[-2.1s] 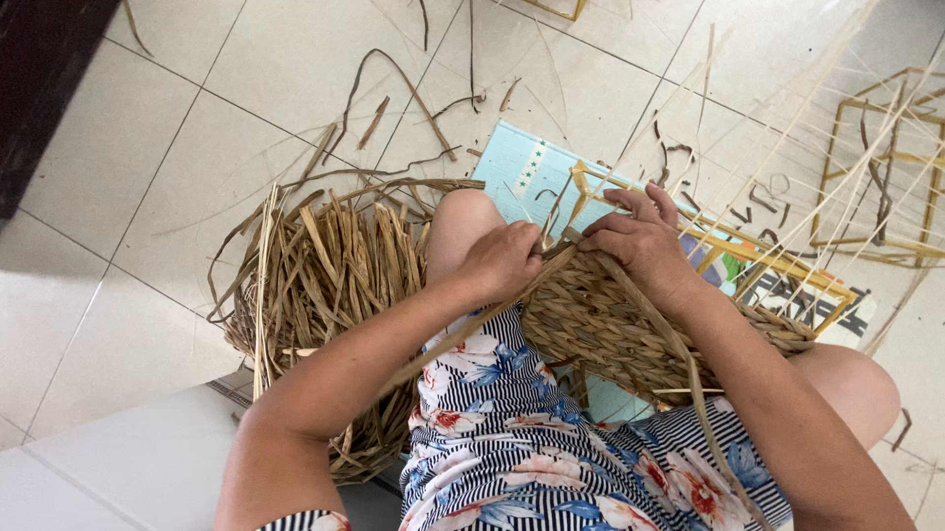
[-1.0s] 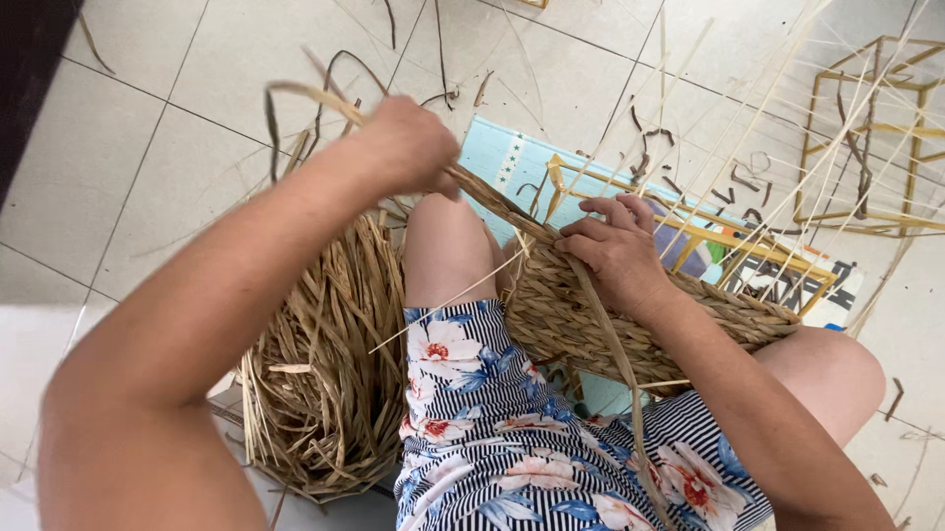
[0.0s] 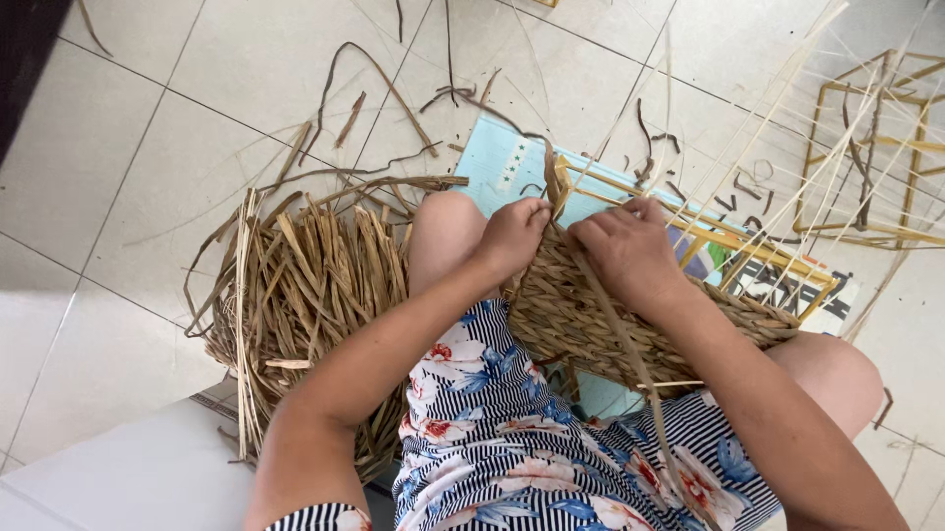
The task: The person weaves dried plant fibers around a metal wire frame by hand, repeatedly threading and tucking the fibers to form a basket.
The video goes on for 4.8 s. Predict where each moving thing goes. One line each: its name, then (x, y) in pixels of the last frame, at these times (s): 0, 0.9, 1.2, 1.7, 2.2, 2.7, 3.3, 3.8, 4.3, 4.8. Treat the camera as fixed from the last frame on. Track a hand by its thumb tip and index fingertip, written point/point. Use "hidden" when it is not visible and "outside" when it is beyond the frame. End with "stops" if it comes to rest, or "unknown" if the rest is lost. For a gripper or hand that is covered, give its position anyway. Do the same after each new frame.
long dried fiber strand with dark tip: (532, 136) (511, 150) (516, 173) (580, 216) (773, 322) (751, 279) (737, 346) (664, 383) (656, 398) (656, 398)
shorter dried fiber strand: (642, 369) (642, 369) (642, 369) (642, 369) (642, 369) (642, 369) (763, 165) (700, 204) (720, 239) (620, 249)
left hand: (546, 212)/(549, 208) (547, 218)/(559, 199) (551, 222)/(559, 200) (551, 219)/(561, 216) (554, 245)/(570, 228) (563, 236)/(574, 220) (580, 215)/(574, 212) (572, 224)/(568, 217) (582, 228)/(584, 211) (573, 217)/(569, 213)
right hand: (582, 245)/(578, 233) (585, 229)/(578, 202) (573, 241)/(559, 218) (578, 262)/(577, 248) (877, 441)/(898, 395) (739, 337)/(768, 309) (596, 280)/(599, 264) (574, 247)/(574, 233) (644, 267)/(697, 226) (623, 258)/(628, 251)

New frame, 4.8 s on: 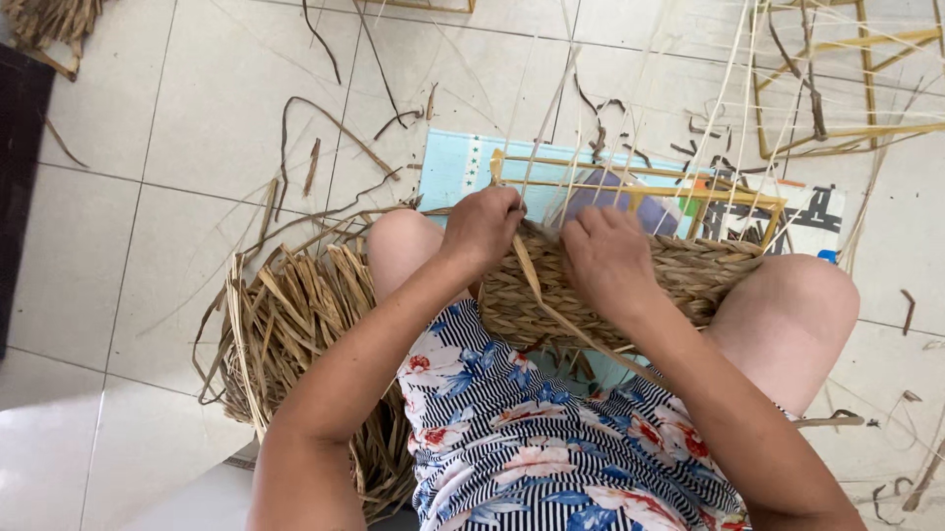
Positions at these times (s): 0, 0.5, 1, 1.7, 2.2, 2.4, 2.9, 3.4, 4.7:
long dried fiber strand with dark tip: (628, 364) (731, 273) (652, 99) (732, 248) (690, 239) (727, 241) (701, 271) (588, 266) (696, 136)
shorter dried fiber strand: (549, 236) (568, 231) (682, 315) (601, 296) (572, 250) (585, 211) (586, 175) (581, 233) (618, 229)
left hand: (521, 213)/(516, 210) (537, 237)/(547, 215) (530, 217)/(527, 210) (544, 209)/(532, 215) (546, 214)/(550, 212) (554, 226)/(555, 219) (543, 225)/(543, 214) (551, 223)/(541, 227) (566, 223)/(559, 217)
right hand: (576, 241)/(578, 234) (602, 254)/(604, 249) (563, 216)/(554, 231) (625, 263)/(617, 252) (597, 275)/(603, 253) (610, 209)/(608, 197) (578, 228)/(568, 238) (610, 243)/(615, 219) (629, 210)/(604, 229)

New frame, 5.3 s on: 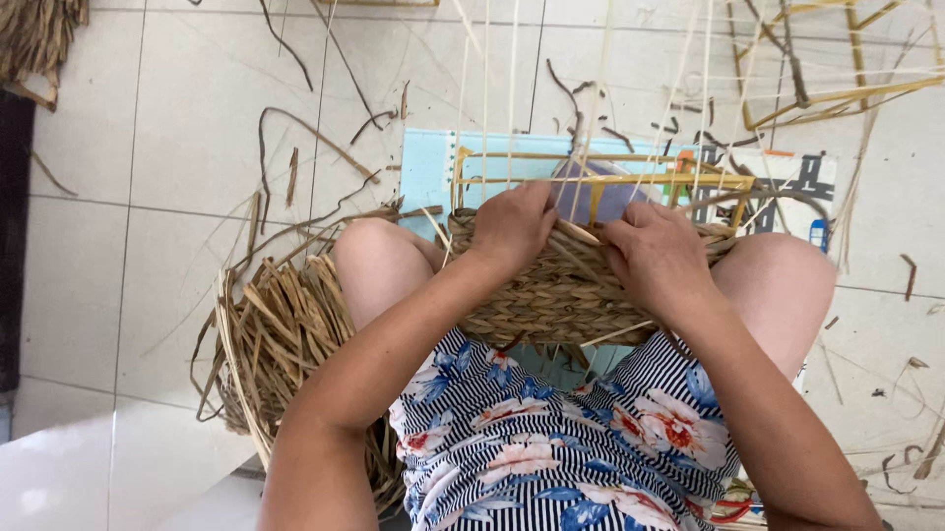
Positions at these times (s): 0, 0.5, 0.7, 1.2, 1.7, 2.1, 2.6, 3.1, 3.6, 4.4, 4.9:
long dried fiber strand with dark tip: (723, 199) (724, 219) (724, 227) (624, 230) (568, 249) (607, 228) (660, 199) (650, 121) (497, 80) (462, 187) (439, 194)
shorter dried fiber strand: (583, 265) (588, 225) (665, 173) (648, 185) (579, 234) (585, 246) (592, 263) (599, 281) stops
left hand: (552, 212)/(542, 210) (561, 235)/(567, 224) (559, 220)/(557, 215) (556, 220)/(551, 209) (561, 219)/(560, 212) (575, 230)/(565, 222) (575, 219)/(573, 213) (569, 224)/(567, 215) (565, 222)/(566, 224) (560, 215)/(562, 209) (568, 214)/(565, 214)
right hand: (610, 244)/(614, 233) (613, 226)/(619, 217) (599, 227)/(599, 216) (580, 234)/(571, 246) (601, 244)/(604, 233) (602, 219)/(621, 213) (599, 240)/(608, 231) (589, 204)/(594, 193) (594, 201)/(593, 199) (605, 201)/(616, 198) (618, 209)/(635, 207)

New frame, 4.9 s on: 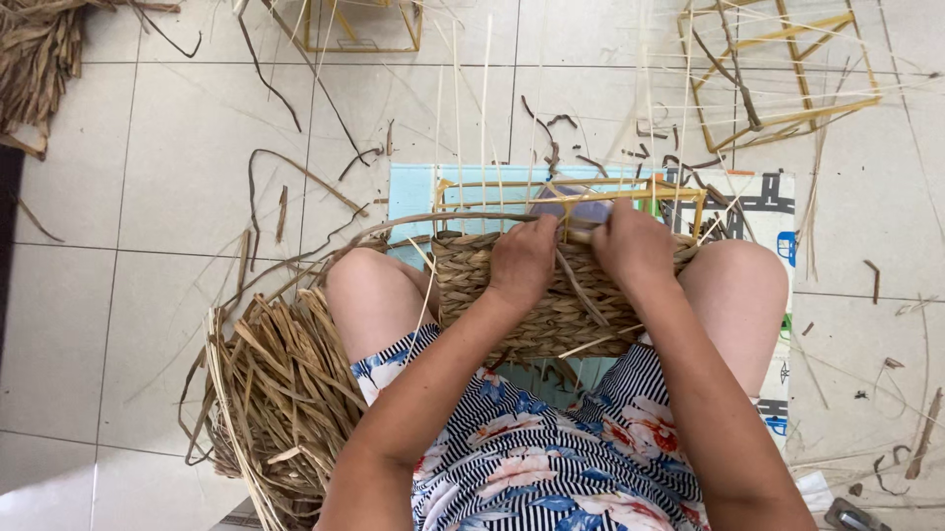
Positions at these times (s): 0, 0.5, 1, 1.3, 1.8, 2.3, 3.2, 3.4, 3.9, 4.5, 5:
woven basket on yellow wire frame: (564, 276) (566, 275) (553, 277) (565, 276) (550, 277) (547, 275) (555, 276) (556, 275) (557, 278) (561, 269) (576, 138)
long dried fiber strand with dark tip: (428, 218) (440, 245) (470, 239) (652, 215) (686, 247) (772, 241) (787, 349) (803, 354) (625, 362) stops
shorter dried fiber strand: (580, 292) (580, 292) (580, 292) (580, 292) (580, 292) (583, 276) (636, 213) (597, 203) hidden hidden hidden
left hand: (551, 232)/(548, 232) (551, 230)/(553, 228) (548, 226)/(550, 219) (571, 231)/(575, 222) (568, 229)/(571, 225) (563, 226)/(568, 225) (573, 233)/(565, 228) (566, 227)/(564, 222) (585, 224)/(579, 234) (420, 251)/(416, 246) (423, 163)/(420, 144)
right hand: (598, 226)/(615, 223) (603, 218)/(608, 213) (656, 219)/(668, 216) (722, 227)/(712, 216) (731, 224)/(733, 241) (593, 292)/(612, 270) (589, 232)/(604, 239) (593, 236)/(594, 237) (620, 244)/(625, 234) (641, 235)/(650, 228) (697, 189)/(711, 189)

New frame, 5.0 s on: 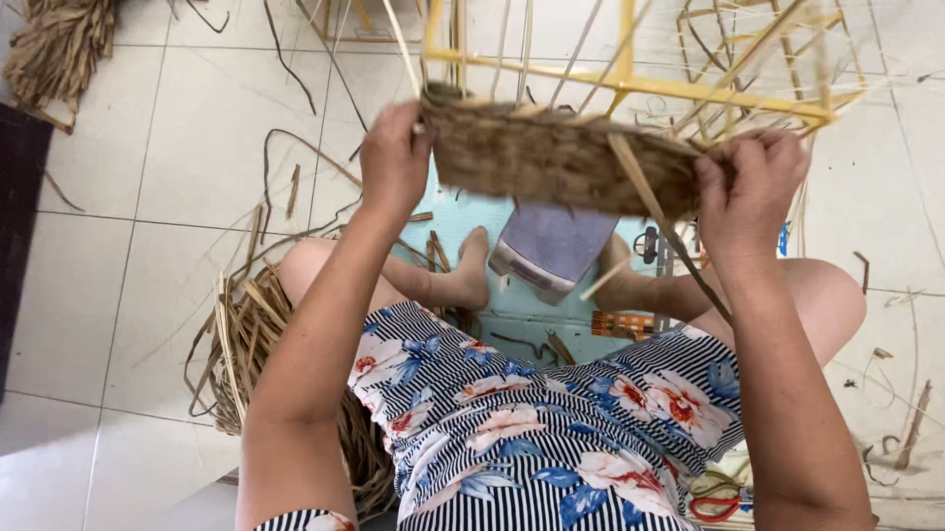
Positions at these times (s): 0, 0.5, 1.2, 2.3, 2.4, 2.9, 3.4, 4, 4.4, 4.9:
woven basket on yellow wire frame: (583, 118) (557, 248) (578, 228) (572, 239) (570, 244) (508, 270) (508, 270) (508, 270) (535, 256) (534, 257)
thick tan dried fiber strand: hidden hidden hidden hidden (325, 328) (420, 346) (521, 276) (653, 242) (747, 303) (717, 275)
left hand: (432, 138)/(430, 119) (428, 247)/(425, 251) (285, 317)/(273, 304) (356, 325)/(352, 324) (351, 324)/(343, 326) (397, 364)/(391, 361) (314, 358)/(316, 342) (457, 310)/(445, 232) (558, 232)/(556, 224) (549, 262)/(550, 250)
right hand: (699, 173)/(713, 173) (639, 251)/(648, 243) (682, 232)/(685, 226) (672, 254)/(679, 244) (669, 258)/(677, 246) (441, 352)/(425, 315) (640, 243)/(642, 232) (667, 258)/(674, 246) (602, 251)/(603, 243) (560, 244)/(564, 231)

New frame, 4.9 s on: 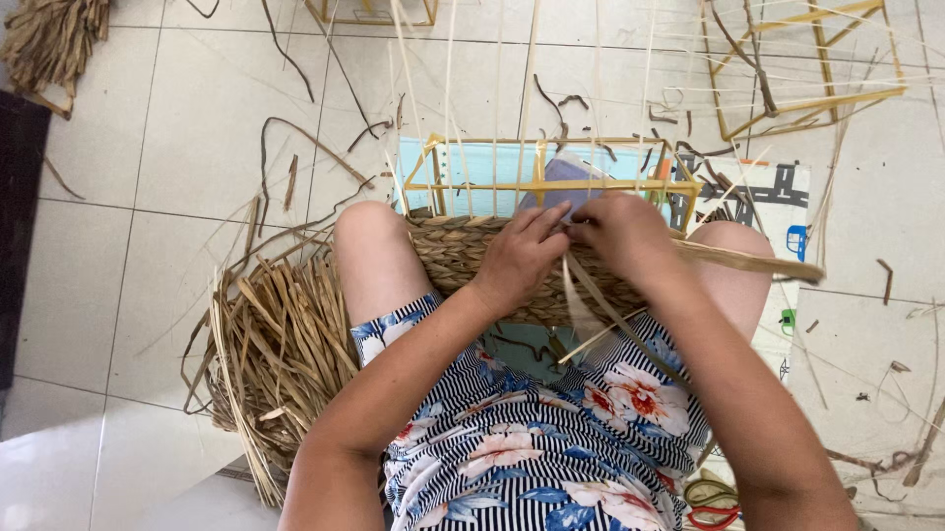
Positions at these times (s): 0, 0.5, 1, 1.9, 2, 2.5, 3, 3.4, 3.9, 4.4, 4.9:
long dried fiber strand with dark tip: (650, 354) (593, 268) (801, 160) (828, 285) (792, 272) (788, 278) (807, 346) (821, 396) (800, 380) (696, 186) (747, 130)
thick tan dried fiber strand: (738, 261) (721, 272) (653, 298) (625, 264) (626, 262) (745, 149) (745, 147) (782, 231) (724, 253) (776, 272) (791, 321)
left hand: (562, 245)/(563, 233) (582, 221)/(580, 216) (585, 225)/(584, 216) (597, 221)/(597, 220) (594, 218)/(598, 212) (596, 223)/(594, 212) (596, 225)/(595, 219) (609, 223)/(602, 224) (625, 221)/(623, 217) (625, 225)/(624, 221) (626, 225)/(626, 212)
right hand: (573, 227)/(578, 214) (598, 275)/(607, 261) (600, 220)/(592, 208) (648, 274)/(661, 254) (640, 284)/(652, 267) (621, 260)/(625, 251) (660, 231)/(632, 239) (648, 238)/(654, 208) (603, 286)/(633, 261) (651, 231)/(656, 230) (679, 233)/(641, 244)

